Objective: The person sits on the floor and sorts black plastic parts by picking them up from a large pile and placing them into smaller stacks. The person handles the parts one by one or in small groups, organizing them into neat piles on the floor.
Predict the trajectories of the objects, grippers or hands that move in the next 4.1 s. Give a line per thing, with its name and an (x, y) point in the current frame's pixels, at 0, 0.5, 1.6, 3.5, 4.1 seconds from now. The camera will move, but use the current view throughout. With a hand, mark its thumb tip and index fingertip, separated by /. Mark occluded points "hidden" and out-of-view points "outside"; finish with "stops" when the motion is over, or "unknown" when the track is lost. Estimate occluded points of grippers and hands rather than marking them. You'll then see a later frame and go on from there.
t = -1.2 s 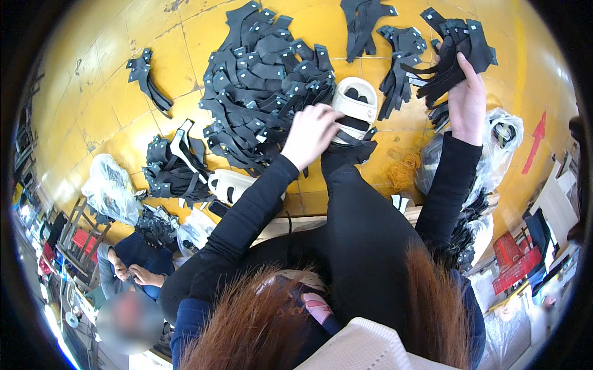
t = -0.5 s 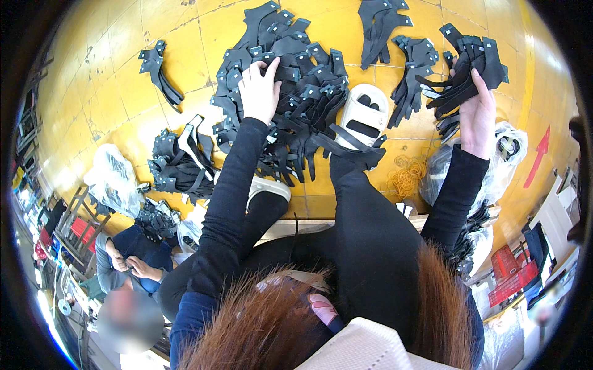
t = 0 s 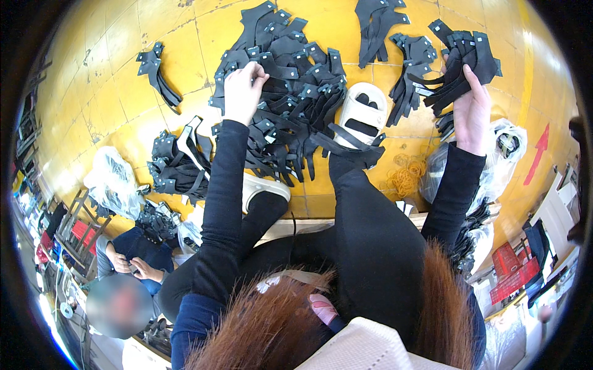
bunch of black plastic parts: (465, 65) (431, 61) (468, 80) (336, 95) (347, 109)
single black plastic part: (276, 70) (254, 59) hidden hidden hidden
left hand: (266, 76)/(260, 74) (241, 56)/(236, 52) (279, 69)/(267, 63) (344, 125)/(337, 105) (357, 135)/(349, 108)
right hand: (468, 68)/(462, 54) (432, 65)/(421, 50) (489, 79)/(480, 62) (469, 115)/(462, 109) (476, 113)/(480, 115)

